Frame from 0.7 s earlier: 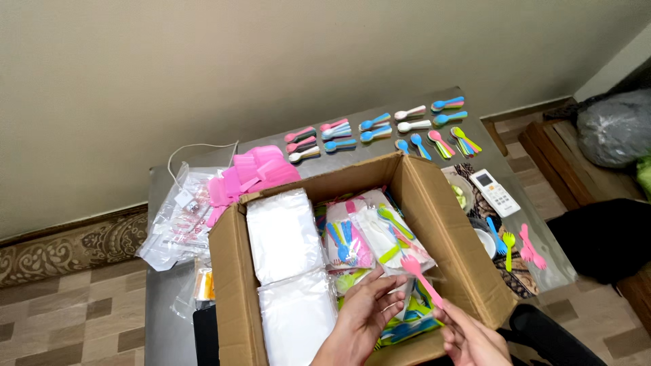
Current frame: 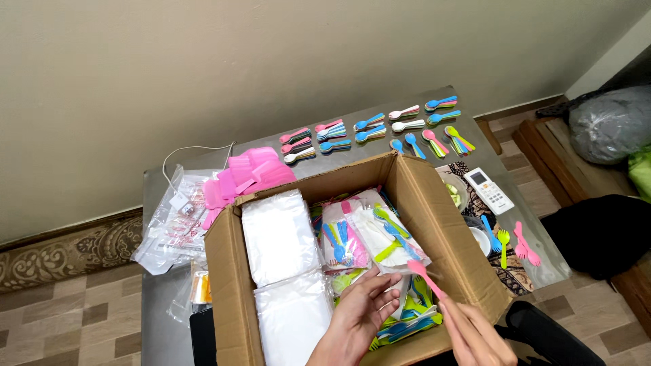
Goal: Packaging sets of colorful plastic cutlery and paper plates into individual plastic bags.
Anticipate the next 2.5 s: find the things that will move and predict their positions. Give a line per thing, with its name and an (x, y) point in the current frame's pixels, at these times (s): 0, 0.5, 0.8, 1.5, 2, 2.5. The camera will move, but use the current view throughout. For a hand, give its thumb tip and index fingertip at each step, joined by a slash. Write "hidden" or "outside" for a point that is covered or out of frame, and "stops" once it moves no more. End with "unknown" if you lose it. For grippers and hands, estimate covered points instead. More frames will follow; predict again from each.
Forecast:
pink plastic fork: (427, 280) (401, 264) (412, 271) (380, 236) stops
small clear plastic bag: (397, 287) (396, 289) (396, 288) (399, 284) (384, 274) (383, 271)
left hand: (391, 276)/(380, 267) (392, 277)/(381, 268) (393, 275)/(382, 268) (394, 275)/(384, 266) (387, 273)/(383, 264) (372, 277)/(375, 272)
right hand: (447, 312)/(442, 301) (416, 292)/(413, 277) (438, 298)/(429, 285) (403, 295)/(406, 271) (392, 302)/(378, 260) (394, 298)/(379, 276)

